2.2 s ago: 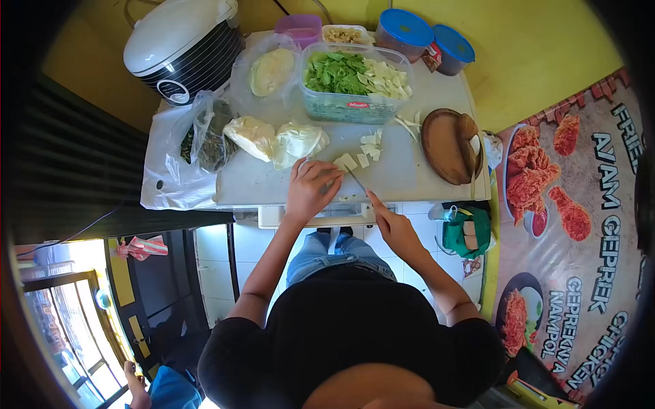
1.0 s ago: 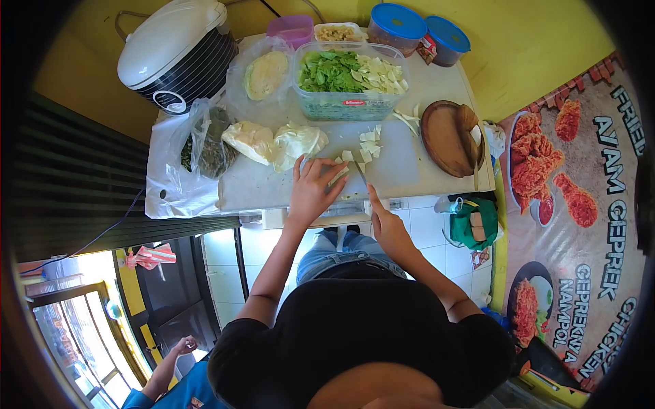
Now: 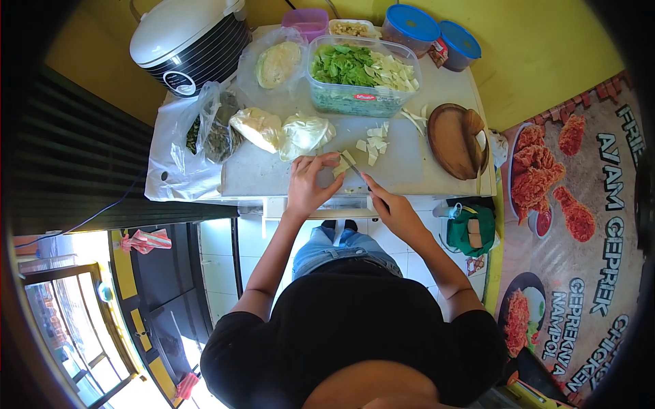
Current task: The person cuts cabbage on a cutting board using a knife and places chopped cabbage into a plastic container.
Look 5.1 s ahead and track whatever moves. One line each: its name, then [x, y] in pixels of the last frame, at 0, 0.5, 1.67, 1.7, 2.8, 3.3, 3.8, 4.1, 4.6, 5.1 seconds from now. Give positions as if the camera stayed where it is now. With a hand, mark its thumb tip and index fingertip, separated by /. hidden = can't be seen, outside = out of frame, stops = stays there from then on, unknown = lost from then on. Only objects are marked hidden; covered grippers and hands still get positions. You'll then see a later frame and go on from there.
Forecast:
black-handled knife: [362, 177] [359, 179] [369, 175] [368, 175] [396, 163] [380, 163] [388, 157] [389, 161] [382, 170] [383, 169]
large pale cabbage leaf: [307, 135] [307, 135] [307, 135] [307, 135] [307, 135] [311, 132] [340, 142] [342, 166] [347, 175] [349, 176]
small cabbage leaf strip: [343, 164] [340, 167] [341, 170] [341, 171] [367, 150] hidden hidden hidden hidden hidden
left hand: [339, 176]/[336, 154] [340, 176]/[335, 154] [345, 177]/[345, 163] [345, 178]/[345, 163] [363, 156]/[364, 145] [319, 140]/[317, 119] [345, 152]/[345, 135] [344, 163]/[345, 150] [343, 174]/[347, 163] [345, 181]/[347, 165]
right hand: [372, 198]/[365, 171] [371, 202]/[362, 175] [377, 199]/[374, 172] [377, 200]/[374, 173] [400, 182]/[399, 157] [387, 182]/[381, 157] [392, 173]/[389, 148] [393, 177]/[390, 154] [385, 185]/[381, 161] [386, 186]/[383, 162]

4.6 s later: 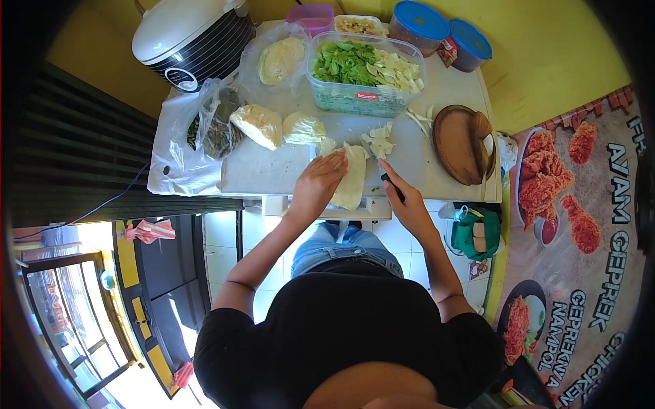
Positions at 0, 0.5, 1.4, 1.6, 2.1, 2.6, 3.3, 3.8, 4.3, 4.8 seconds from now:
black-handled knife: [382, 172] [383, 171] [370, 161] [377, 164] [394, 168] [404, 181] [386, 181] [375, 177] stops
left hand: [342, 174]/[346, 163] [345, 182]/[346, 166] [347, 181]/[350, 154] [348, 184]/[348, 154] [352, 159]/[344, 145] [353, 159]/[359, 144] [354, 160]/[351, 149] [349, 172]/[351, 155] stops
right hand: [385, 187]/[382, 162] [386, 188]/[384, 163] [375, 176]/[372, 152] [380, 177]/[377, 154] [398, 182]/[395, 159] [406, 194]/[404, 169] [391, 196]/[387, 171] [378, 191]/[375, 167] [386, 192]/[380, 168] [384, 192]/[379, 166]

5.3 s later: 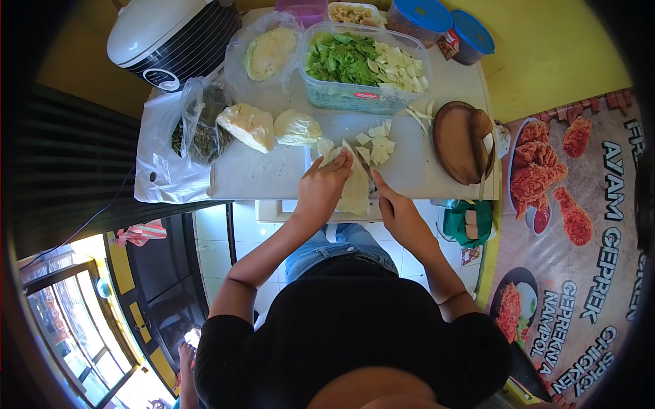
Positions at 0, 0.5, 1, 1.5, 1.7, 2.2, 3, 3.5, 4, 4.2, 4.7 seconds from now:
black-handled knife: [370, 177] [373, 174] [373, 182] [368, 179] [371, 175] [376, 193] [372, 190] [376, 200] [370, 196] [370, 191] [376, 191]
right hand: [379, 200]/[374, 169] [381, 188]/[373, 162] [381, 204]/[376, 177] [372, 200]/[372, 169] [376, 191]/[370, 167] [384, 215]/[380, 185] [374, 214]/[376, 183] [380, 227]/[380, 195] [372, 231]/[377, 197] [372, 223]/[377, 188] [381, 215]/[384, 186]

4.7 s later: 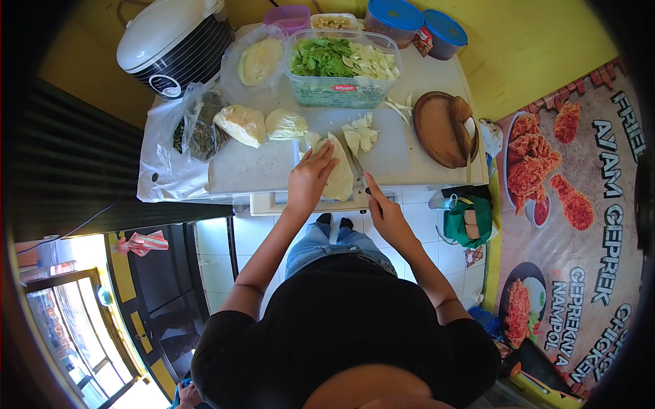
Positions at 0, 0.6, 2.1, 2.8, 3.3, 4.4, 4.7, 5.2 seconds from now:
black-handled knife: [362, 177] [355, 166] [347, 162] [352, 166] [354, 166] [365, 176] [362, 166] [362, 165]
right hand: [369, 201]/[369, 171] [363, 188]/[358, 160] [358, 188]/[348, 154] [364, 201]/[354, 164] [360, 196]/[357, 161] [376, 206]/[372, 174] [374, 192]/[367, 163] [371, 194]/[367, 165]

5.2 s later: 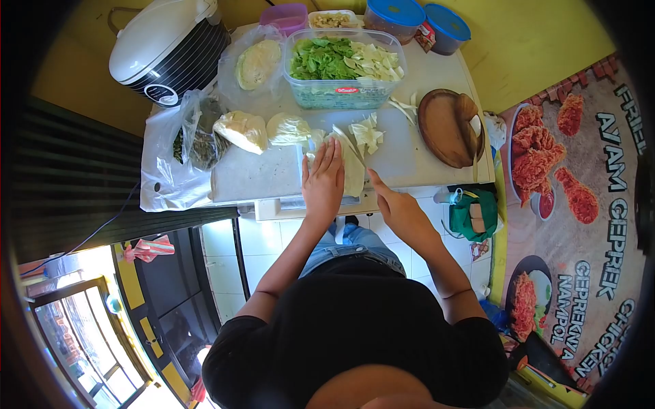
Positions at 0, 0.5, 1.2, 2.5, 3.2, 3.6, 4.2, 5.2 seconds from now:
black-handled knife: [367, 170] [364, 167] [369, 174] [370, 174] [365, 146] [357, 136] [409, 121] [397, 148]
thin cabbage rib: hidden hidden hidden hidden [353, 157] [347, 146] [387, 135] [414, 106]
right hand: [378, 199]/[373, 169] [373, 196]/[366, 165] [380, 205]/[374, 172] [379, 200]/[374, 170] [364, 163]/[366, 138] [356, 159]/[360, 155] [402, 144]/[402, 145] [399, 162]/[404, 140]

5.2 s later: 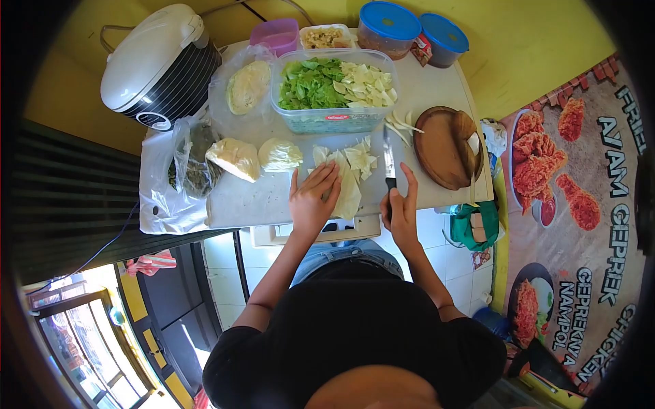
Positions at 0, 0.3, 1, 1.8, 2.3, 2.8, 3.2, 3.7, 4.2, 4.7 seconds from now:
black-handled knife: [390, 175] [370, 180] [389, 193] [379, 196] [373, 198] [369, 193] [370, 200] [370, 196] stops
large pale cabbage leaf: [343, 188] [332, 188] [321, 193] [314, 169] stops
left hand: [337, 182]/[337, 168] [327, 187]/[330, 170] [348, 161]/[350, 148] [339, 187]/[338, 175] [345, 190]/[340, 176] [342, 195]/[338, 184] [345, 197]/[348, 188] stops
right hand: [392, 190]/[397, 165] [376, 201]/[372, 178] [394, 210]/[392, 187] unknown

